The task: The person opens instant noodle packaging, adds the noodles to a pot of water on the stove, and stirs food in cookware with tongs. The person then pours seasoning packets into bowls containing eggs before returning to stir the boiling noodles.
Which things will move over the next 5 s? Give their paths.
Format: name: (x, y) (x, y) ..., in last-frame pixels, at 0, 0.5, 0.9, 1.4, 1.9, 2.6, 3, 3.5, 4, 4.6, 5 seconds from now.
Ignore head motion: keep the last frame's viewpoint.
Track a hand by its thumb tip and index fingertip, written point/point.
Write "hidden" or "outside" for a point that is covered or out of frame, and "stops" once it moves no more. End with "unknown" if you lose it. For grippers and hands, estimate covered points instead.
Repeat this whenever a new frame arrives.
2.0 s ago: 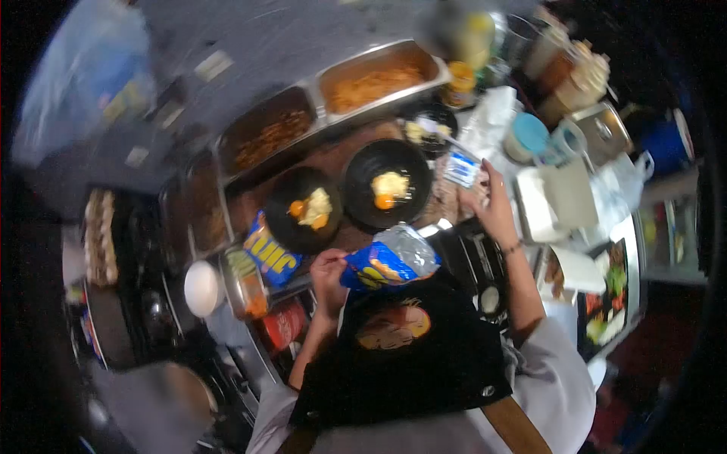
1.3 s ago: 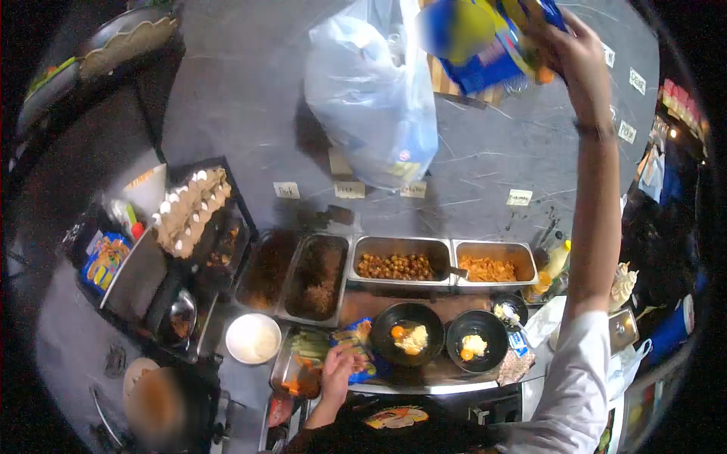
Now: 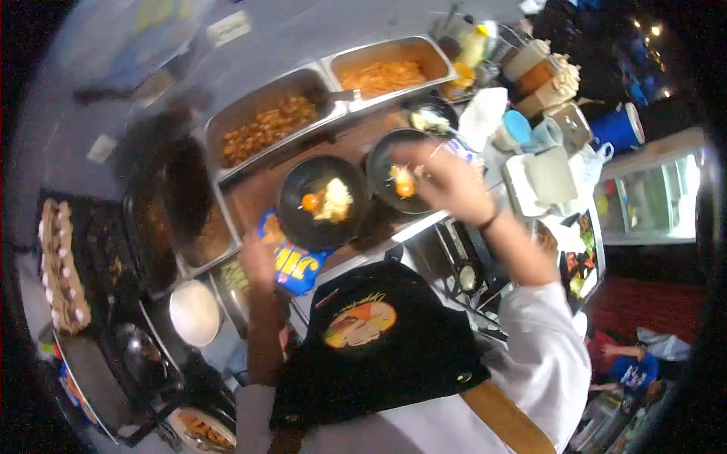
blue and yellow noodle wrapper: (290, 257) (326, 275) (336, 278) (381, 254) (415, 245) (313, 187) hidden hidden hidden hidden hidden
left hand: (272, 243)/(257, 234) (327, 289)/(316, 280) (390, 292)/(391, 284) (405, 281)/(401, 273) (415, 264)/(413, 255) (293, 332)/(233, 333) (232, 337)/(203, 332) (266, 316)/(253, 294) (323, 331)/(318, 325) (368, 336)/(365, 332) (361, 317)/(359, 314)
right hand: (419, 175)/(400, 152) (387, 284)/(363, 274) (367, 287)/(355, 282) (412, 262)/(409, 255) (498, 155)/(498, 162) (385, 205)/(369, 154) unknown

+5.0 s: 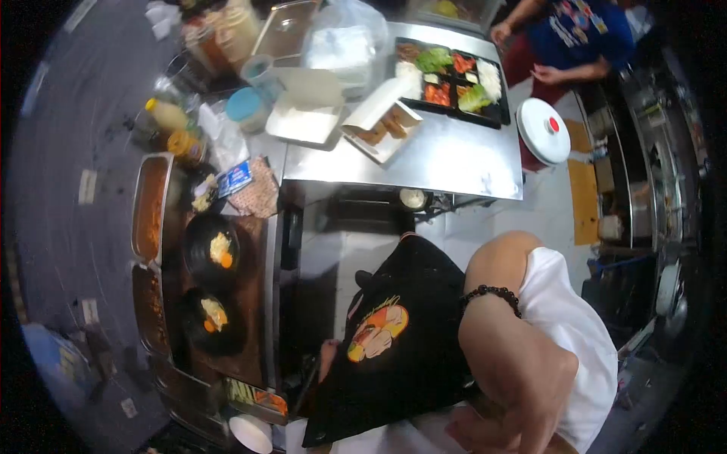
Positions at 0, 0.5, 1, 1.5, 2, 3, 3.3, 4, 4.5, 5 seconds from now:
green lettuce leaf: (474, 99) (482, 92) (469, 103) (478, 94) (499, 81) hidden hidden hidden hidden hidden
left hand: (341, 339)/(340, 338) (361, 263)/(356, 263) (384, 254)/(379, 256) (386, 233)/(381, 233) (378, 247)/(374, 249) (382, 280)/(380, 281) (381, 287)/(380, 292) (429, 334)/(430, 336) (457, 373)/(460, 371) (471, 361)/(476, 361)
right hand: (498, 452)/(475, 448) (503, 79)/(498, 72) (490, 91)/(485, 86) (496, 86)/(496, 86) (513, 81)/(512, 81) (495, 54)/(493, 55) (441, 69)/(435, 67) (421, 250)/(414, 246) (411, 367)/(406, 370) (389, 309)/(386, 306)

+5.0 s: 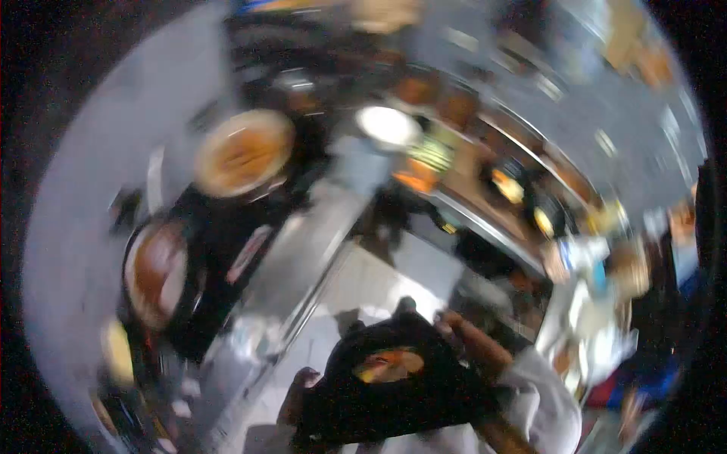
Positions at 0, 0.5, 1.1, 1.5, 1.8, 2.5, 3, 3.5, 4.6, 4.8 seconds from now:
blue soup base sachet: (566, 249) (566, 249) (568, 247) (553, 219) (546, 220) (545, 207) (539, 217) (542, 220) (558, 212) (557, 212)
left hand: (325, 371)/(321, 375) (378, 280)/(378, 283) (538, 218)/(536, 218) (563, 210)/(564, 209) (556, 216)/(557, 214) (559, 206)/(559, 209) (554, 205)/(549, 206) (553, 207)/(548, 207) (561, 205)/(561, 201) (560, 207)/(560, 203)
right hand: (437, 324)/(436, 321) (528, 282)/(531, 280) (576, 255)/(576, 254) (564, 222)/(564, 223) (566, 221)/(563, 224) (566, 213)/(567, 215) (558, 211)/(555, 214) (562, 218)/(561, 221) (570, 217)/(569, 220) (569, 218)/(568, 220)

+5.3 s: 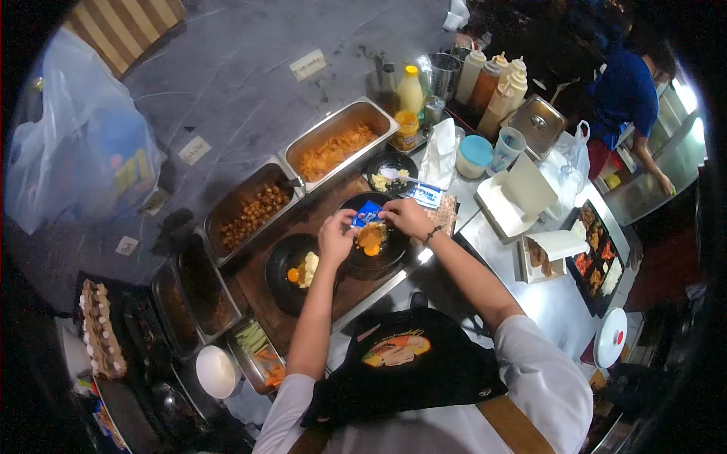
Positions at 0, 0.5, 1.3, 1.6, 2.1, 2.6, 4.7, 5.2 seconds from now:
left hand: (356, 229)/(354, 214) (364, 225)/(357, 216) (358, 223)/(349, 217) (354, 225)/(345, 212) (358, 221)/(346, 200) (364, 220)/(357, 208) (321, 329)/(322, 328) (386, 295)/(386, 289)
right hand: (382, 215)/(386, 214) (380, 221)/(382, 217) (376, 215)/(377, 213) (377, 211)/(379, 214) (383, 209)/(382, 212) (385, 211)/(386, 209) (318, 87)/(303, 73) (428, 204)/(429, 199)

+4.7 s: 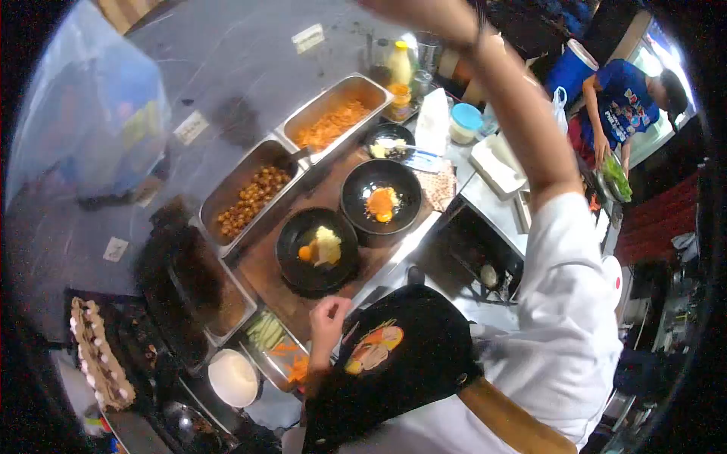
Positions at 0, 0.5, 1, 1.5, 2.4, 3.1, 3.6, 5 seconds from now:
white and blue seasoning sachet: (425, 161) (422, 160) (389, 235) (345, 290) (317, 265) (307, 241) (308, 237) hidden
left hand: (352, 301)/(353, 301) (415, 253)/(412, 248) (384, 226)/(380, 222) (338, 266)/(340, 269) (298, 250)/(299, 254) (304, 254)/(296, 244) (292, 248)/(279, 233) (326, 266)/(323, 252)
right hand: (373, 31)/(360, 18) (431, 167)/(430, 163) (406, 219)/(402, 216) (348, 271)/(349, 268) (329, 276)/(327, 261) (319, 230)/(322, 226) (322, 227)/(327, 226) outside

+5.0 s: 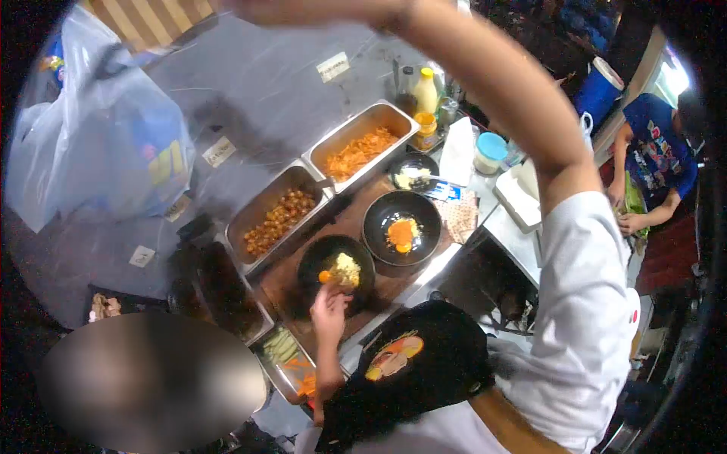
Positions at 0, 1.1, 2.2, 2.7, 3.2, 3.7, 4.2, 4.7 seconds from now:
left hand: (342, 294)/(340, 281) (331, 329)/(326, 323) (305, 331)/(301, 322) (309, 337)/(306, 331) (328, 308)/(329, 301) (424, 263)/(420, 254) (451, 258)/(447, 249) (422, 280)/(419, 271)
right hand: (213, 18)/(189, 15) (318, 270)/(331, 255) unknown

